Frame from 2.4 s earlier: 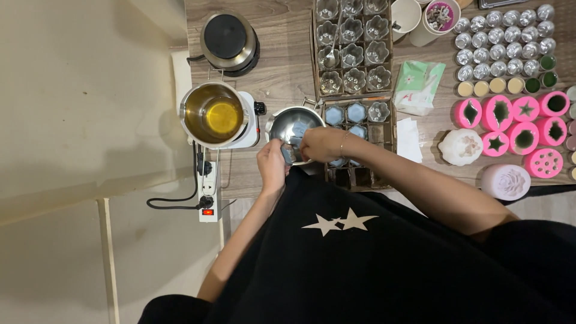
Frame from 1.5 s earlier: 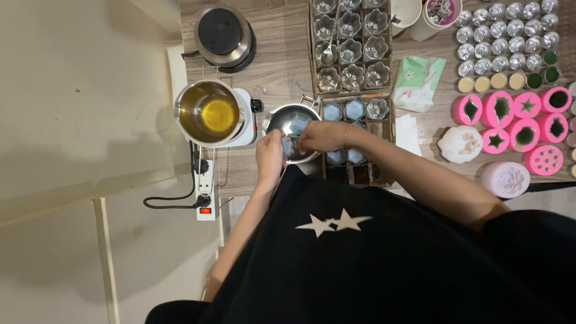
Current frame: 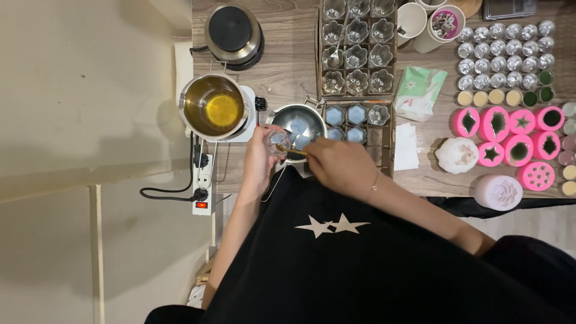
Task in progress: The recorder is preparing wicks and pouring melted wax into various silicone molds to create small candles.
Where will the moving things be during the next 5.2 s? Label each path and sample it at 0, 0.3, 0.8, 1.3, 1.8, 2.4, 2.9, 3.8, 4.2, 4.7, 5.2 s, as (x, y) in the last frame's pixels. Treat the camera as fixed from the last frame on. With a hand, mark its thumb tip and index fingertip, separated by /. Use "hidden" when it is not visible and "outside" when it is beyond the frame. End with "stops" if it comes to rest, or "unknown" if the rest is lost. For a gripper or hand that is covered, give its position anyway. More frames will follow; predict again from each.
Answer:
small gold spoon: (293, 151) (292, 149) (291, 148) (289, 149) (289, 152) (300, 139) (294, 150) stops

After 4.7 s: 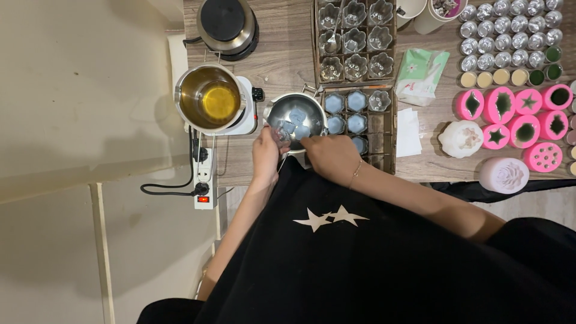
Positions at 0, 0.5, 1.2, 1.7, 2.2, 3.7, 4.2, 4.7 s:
small flower-shaped glass cup: (281, 136) (282, 134) (282, 133) (281, 134) (280, 139) (364, 126) (375, 123) (375, 123)
small gold spoon: (293, 139) (293, 139) (290, 139) (290, 138) (288, 141) (410, 136) (422, 138) (408, 141)
left hand: (265, 125)/(283, 129) (266, 125)/(283, 130) (266, 124)/(284, 129) (265, 125)/(282, 132) (269, 126)/(281, 127) (378, 142)/(372, 116) (362, 147)/(351, 128) (365, 158)/(360, 136)
right hand: (311, 151)/(308, 147) (309, 150)/(305, 146) (305, 150)/(302, 146) (303, 150)/(300, 145) (297, 154)/(302, 152) (419, 155)/(416, 152) (434, 155)/(429, 152) (420, 155)/(417, 151)

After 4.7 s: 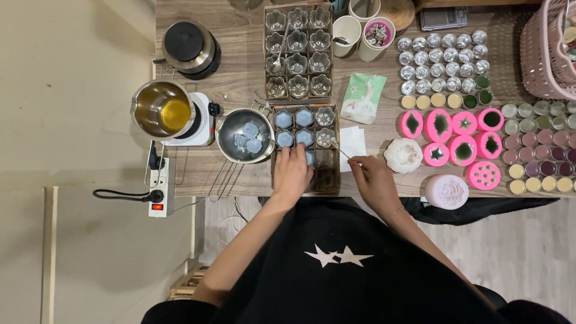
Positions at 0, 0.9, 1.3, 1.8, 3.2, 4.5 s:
small flower-shaped glass cup: (307, 158) (282, 159) (235, 149) (216, 146) (222, 146) (215, 143)
small gold spoon: (343, 152) (336, 148) (282, 137) (224, 139) (233, 147) (239, 135)
left hand: (309, 168)/(302, 148) (290, 165)/(274, 146) (212, 143)/(240, 132) (200, 138)/(217, 131) (204, 133)/(221, 135) (194, 123)/(215, 132)
right hand: (352, 165)/(352, 161) (348, 160)/(348, 154) (292, 144)/(289, 137) (237, 153)/(239, 147) (241, 153)/(246, 157) (249, 135)/(250, 134)

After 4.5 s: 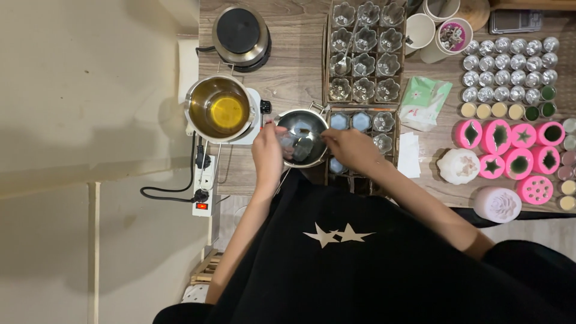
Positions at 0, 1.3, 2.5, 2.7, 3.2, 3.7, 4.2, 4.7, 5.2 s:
small gold spoon: (311, 137) (296, 150) (305, 144) (312, 137) (298, 155) stops
left hand: (270, 122)/(285, 132) (266, 127)/(285, 137) (259, 134)/(281, 140) (256, 136)/(284, 139) (264, 131)/(294, 140) (260, 130)/(288, 137) (264, 128)/(289, 138) (261, 127)/(287, 134) (261, 127)/(286, 133)
right hand: (325, 139)/(321, 136) (305, 169)/(304, 159) (319, 156)/(321, 151) (323, 149)/(324, 147) (308, 166)/(305, 158) (312, 167)/(309, 159) (306, 171)/(307, 162) (309, 167)/(308, 161) (307, 166)/(307, 160)

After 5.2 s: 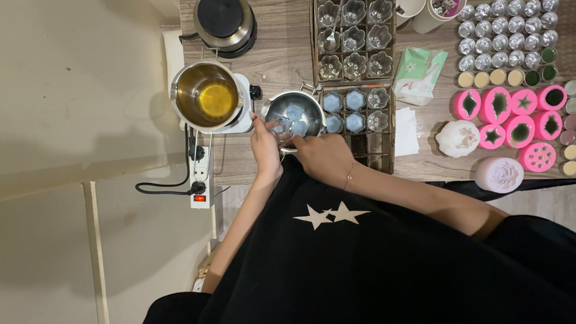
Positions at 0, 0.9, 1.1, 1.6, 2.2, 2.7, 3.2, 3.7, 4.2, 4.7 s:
small flower-shaped glass cup: (281, 133) (280, 133) (279, 134) (280, 134) (282, 133) (275, 130) (272, 131) (271, 181) (290, 145) (353, 134)
small gold spoon: (289, 138) (290, 137) (293, 136) (289, 138) (290, 138) (286, 136) (287, 133) (307, 137) (348, 125) (413, 131)
left hand: (252, 115)/(279, 120) (251, 115)/(279, 120) (250, 115)/(278, 120) (251, 115)/(279, 120) (262, 118)/(279, 124) (258, 117)/(270, 121) (256, 118)/(268, 123) (283, 200)/(283, 164) (304, 153)/(296, 131) (360, 145)/(352, 124)
right hand: (301, 152)/(301, 146) (303, 152)/(304, 146) (308, 148)/(306, 141) (302, 148)/(303, 144) (297, 152)/(302, 147) (298, 152)/(300, 146) (304, 147)/(303, 141) (318, 146)/(325, 143) (361, 139)/(355, 143) (425, 152)/(412, 153)

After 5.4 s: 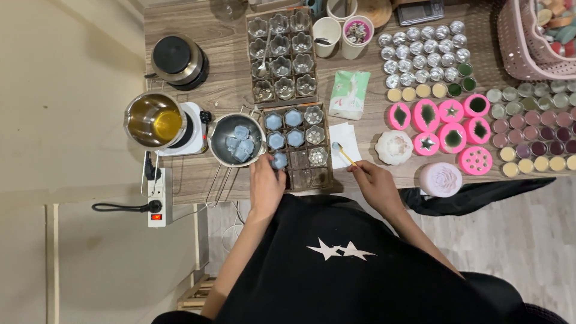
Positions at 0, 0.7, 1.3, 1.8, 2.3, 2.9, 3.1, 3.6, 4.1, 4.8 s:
small flower-shaped glass cup: (279, 160) (260, 160) (241, 161) (222, 158) (219, 157) (219, 159) (223, 156) (233, 161) (236, 156) (214, 159)
small gold spoon: (344, 154) (335, 151) (293, 146) (250, 142) (233, 157) (230, 156) (234, 152) (239, 151) (241, 152) (247, 143)
left hand: (280, 170)/(271, 158) (283, 159)/(278, 149) (226, 154)/(242, 144) (209, 150)/(222, 144) (207, 139)/(224, 150) (204, 145)/(217, 149) (209, 144)/(223, 148) (221, 150)/(234, 152) (221, 144)/(234, 154) (201, 149)/(218, 148)
right hand: (356, 169)/(352, 169) (349, 166)/(345, 166) (306, 156)/(303, 160) (264, 154)/(262, 157) (244, 164)/(248, 167) (240, 159)/(247, 164) (243, 154)/(246, 160) (250, 159)/(251, 167) (243, 156)/(249, 165) (258, 146)/(259, 149)

